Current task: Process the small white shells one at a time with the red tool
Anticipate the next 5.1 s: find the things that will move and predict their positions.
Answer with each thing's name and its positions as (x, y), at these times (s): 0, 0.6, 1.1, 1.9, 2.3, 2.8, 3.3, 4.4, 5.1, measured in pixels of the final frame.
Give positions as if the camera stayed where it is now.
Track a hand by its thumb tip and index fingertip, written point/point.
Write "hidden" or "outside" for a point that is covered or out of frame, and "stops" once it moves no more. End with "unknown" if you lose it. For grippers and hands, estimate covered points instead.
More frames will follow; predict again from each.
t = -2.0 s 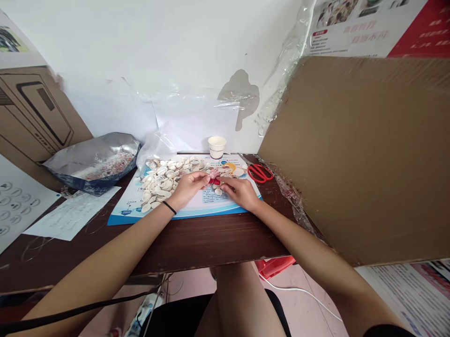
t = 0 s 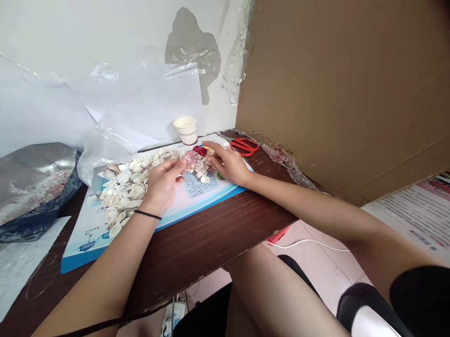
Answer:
small red brush: (202, 151) (213, 141) (212, 143) (211, 149) (211, 148) (202, 152) (200, 161) (203, 159) (202, 164)
small pale shell: hidden hidden hidden hidden (154, 167) (187, 165) (185, 165) (187, 163) (191, 170)
left hand: (190, 159)/(186, 163) (190, 162)/(192, 164) (182, 160)/(188, 158) (165, 176)/(166, 177) (159, 167)/(159, 168) (191, 164)/(188, 166) (191, 165)/(185, 170) (189, 163)/(188, 162) (196, 171)/(197, 173)
right hand: (209, 157)/(202, 143) (220, 141)/(218, 130) (219, 143)/(218, 133) (217, 148)/(214, 137) (217, 148)/(213, 137) (212, 155)/(204, 152) (210, 161)/(203, 161) stops

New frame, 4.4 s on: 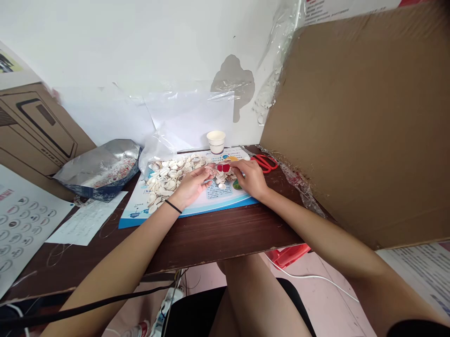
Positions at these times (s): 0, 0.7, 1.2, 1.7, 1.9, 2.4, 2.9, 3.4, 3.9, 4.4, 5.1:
small red brush: (225, 168) (223, 172) (224, 169) (227, 165) (227, 166) (225, 168) (225, 169) (223, 174) (223, 177) (233, 167) (234, 165)
small pale shell: (212, 169) (213, 175) (214, 174) (200, 164) (203, 169) hidden hidden hidden hidden hidden hidden
left hand: (213, 170)/(212, 169) (217, 177)/(218, 179) (217, 178)/(219, 179) (205, 164)/(201, 167) (208, 172)/(204, 174) (213, 171)/(214, 173) (179, 163)/(182, 165) (215, 176)/(215, 175) (214, 177)/(217, 179) (176, 167)/(179, 166) (189, 180)/(188, 175)
right hand: (233, 169)/(227, 168) (232, 170)/(225, 169) (232, 170)/(225, 169) (236, 167)/(229, 165) (234, 168)/(229, 166) (233, 169)/(226, 167) (233, 170)/(228, 170) (230, 173)/(224, 173) (229, 178)/(223, 172) (239, 168)/(234, 169) (239, 168)/(235, 168)

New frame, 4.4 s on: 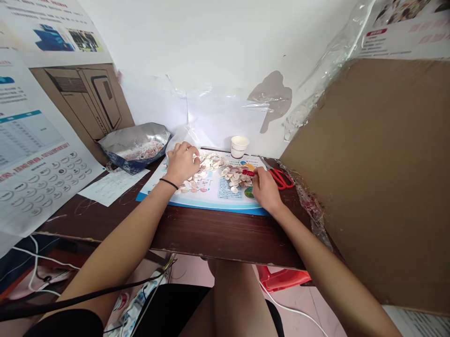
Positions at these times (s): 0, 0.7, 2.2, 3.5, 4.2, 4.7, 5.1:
small red brush: (250, 173) (250, 172) (243, 175) (246, 171) (238, 175) (241, 172) (241, 180)
left hand: (197, 159)/(199, 159) (204, 174)/(205, 170) (230, 176)/(235, 170) (232, 178)/(229, 181) (231, 176)/(232, 181) (229, 174)/(233, 172) (228, 173)/(234, 168)
right hand: (255, 176)/(250, 176) (255, 176)/(251, 175) (250, 177)/(245, 176) (250, 175)/(245, 174) (241, 180)/(239, 180) (246, 177)/(242, 175) (246, 180)/(241, 180)

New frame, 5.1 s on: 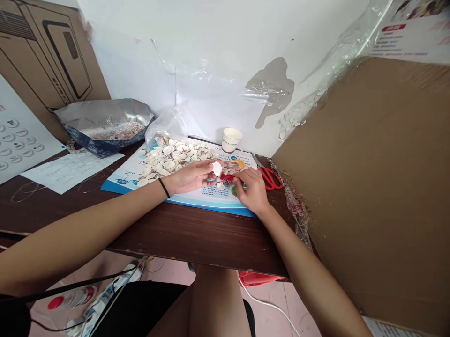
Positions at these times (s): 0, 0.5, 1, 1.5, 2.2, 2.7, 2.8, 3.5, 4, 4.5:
small red brush: (229, 177) (227, 174) (228, 173) (226, 173) (228, 173) (221, 173) (225, 171) (223, 170) (224, 169) (231, 165)
left hand: (215, 168)/(222, 163) (216, 169)/(222, 163) (216, 168)/(223, 163) (212, 164)/(213, 162) (214, 164)/(214, 166) (215, 166)/(215, 167) (215, 166)/(214, 167) (215, 165)/(219, 168) stops

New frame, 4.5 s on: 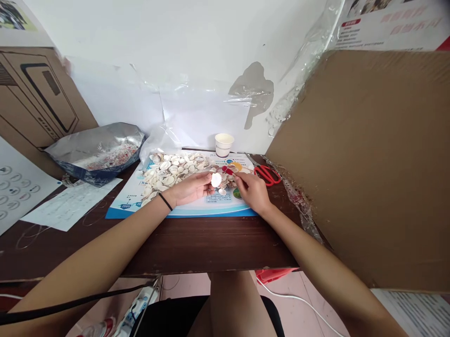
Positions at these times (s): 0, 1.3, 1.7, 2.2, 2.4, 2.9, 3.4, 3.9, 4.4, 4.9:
small red brush: (229, 171) (220, 182) (221, 181) (224, 181) (227, 183) (228, 187) (225, 186) (223, 186) (230, 175) (230, 172)
right hand: (236, 179)/(231, 176) (230, 188)/(225, 187) (231, 187)/(226, 186) (234, 185)/(229, 184) (237, 183)/(234, 185) (236, 185)/(234, 190) (235, 186)/(230, 189) (233, 187)/(229, 189) (240, 179)/(234, 178) (237, 179)/(232, 176)

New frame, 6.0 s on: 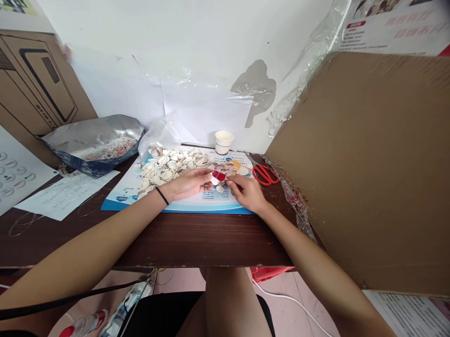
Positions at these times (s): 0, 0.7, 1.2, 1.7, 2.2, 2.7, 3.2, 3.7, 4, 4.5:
small red brush: (220, 176) (222, 179) (228, 176) (223, 180) (223, 180) (217, 184) (223, 175) (223, 175) (228, 171) (229, 167)
left hand: (214, 177)/(216, 175) (213, 176)/(216, 174) (212, 180)/(218, 176) (211, 176)/(215, 172) (211, 174)/(216, 167) stops
right hand: (230, 180)/(224, 180) (232, 180)/(226, 182) (234, 181)/(230, 185) (232, 183)/(231, 190) (231, 182)/(231, 191) (226, 188)/(222, 191) (231, 181)/(228, 185) (231, 180)/(227, 182) (234, 177)/(229, 178) (235, 175)/(230, 172)

